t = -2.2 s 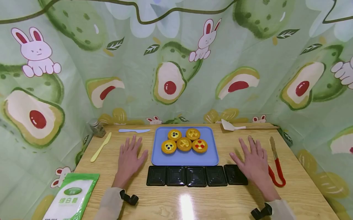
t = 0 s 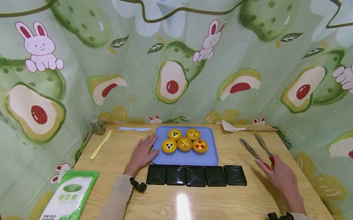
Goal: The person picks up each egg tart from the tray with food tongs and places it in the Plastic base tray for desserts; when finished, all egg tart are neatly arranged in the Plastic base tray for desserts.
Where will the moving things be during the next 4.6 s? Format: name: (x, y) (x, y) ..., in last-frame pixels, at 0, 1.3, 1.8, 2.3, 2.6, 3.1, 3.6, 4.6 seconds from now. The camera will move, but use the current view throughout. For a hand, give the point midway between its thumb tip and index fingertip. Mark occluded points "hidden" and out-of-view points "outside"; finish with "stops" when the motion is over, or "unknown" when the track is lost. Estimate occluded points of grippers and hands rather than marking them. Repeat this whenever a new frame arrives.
metal tongs with red handles: (266, 158) (217, 156) (216, 156) (216, 156) (217, 156) (217, 157) (210, 160) (180, 175)
egg tart with red fruit topping: (200, 146) (200, 146) (200, 146) (200, 146) (201, 146) (201, 145) (192, 149) (159, 169)
right hand: (261, 160) (218, 156) (216, 155) (217, 156) (217, 156) (217, 157) (211, 162) (181, 176)

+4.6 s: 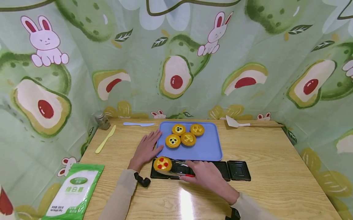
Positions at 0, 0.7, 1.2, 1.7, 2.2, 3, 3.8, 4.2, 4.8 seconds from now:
metal tongs with red handles: (184, 170) (181, 171) (181, 171) (187, 166) (197, 153) (214, 141) (217, 142) (215, 142) (212, 140)
right hand: (185, 171) (182, 171) (182, 171) (187, 165) (196, 153) (213, 141) (217, 142) (214, 141) (211, 141)

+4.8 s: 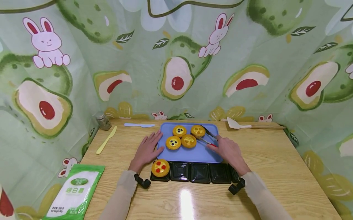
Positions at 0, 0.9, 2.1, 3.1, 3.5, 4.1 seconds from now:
metal tongs with red handles: (213, 142) (214, 142) (213, 153) (203, 176) stops
egg tart with yellow fruit topping: (198, 131) (199, 131) (192, 143) (182, 168) stops
right hand: (212, 142) (212, 142) (213, 158) (202, 178) (202, 179) (204, 181)

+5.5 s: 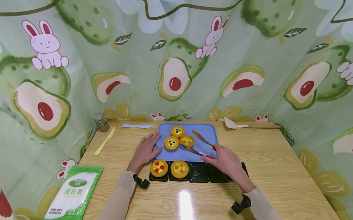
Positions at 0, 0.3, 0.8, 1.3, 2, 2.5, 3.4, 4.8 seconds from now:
metal tongs with red handles: (208, 151) (207, 150) (205, 152) (204, 152) (205, 152) (206, 152) (212, 155) (222, 183)
egg tart with yellow fruit topping: (187, 141) (187, 141) (187, 141) (187, 141) (188, 140) (188, 140) (191, 142) (200, 168)
right hand: (208, 154) (206, 153) (204, 155) (204, 155) (205, 155) (206, 155) (212, 159) (222, 185)

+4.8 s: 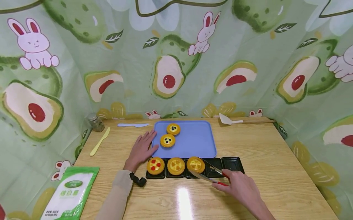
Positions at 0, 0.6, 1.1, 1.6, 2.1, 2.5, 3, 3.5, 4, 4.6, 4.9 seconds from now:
metal tongs with red handles: (218, 178) (217, 177) (219, 172) (211, 158) (202, 150) (196, 148) (189, 147) (186, 146) (186, 146) (191, 146) (196, 148)
egg tart with blueberry topping: (168, 141) (168, 141) (168, 141) (168, 141) (168, 141) (168, 141) (168, 141) (167, 141) (167, 141) (171, 139) (175, 139)
right hand: (218, 180) (217, 180) (218, 176) (211, 164) (203, 155) (198, 152) (190, 152) (187, 150) (187, 150) (192, 150) (197, 152)

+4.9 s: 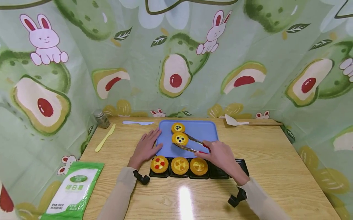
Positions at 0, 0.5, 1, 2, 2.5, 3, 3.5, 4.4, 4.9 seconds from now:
metal tongs with red handles: (201, 148) (216, 156) (232, 167) (243, 182) (242, 183) (242, 177) (235, 163) (202, 138) (196, 136)
egg tart with blueberry topping: (180, 139) (195, 143) (210, 152) (221, 166) stops
right hand: (202, 153) (217, 161) (231, 171) (241, 186) (240, 186) (241, 181) (233, 163) (204, 143) (198, 141)

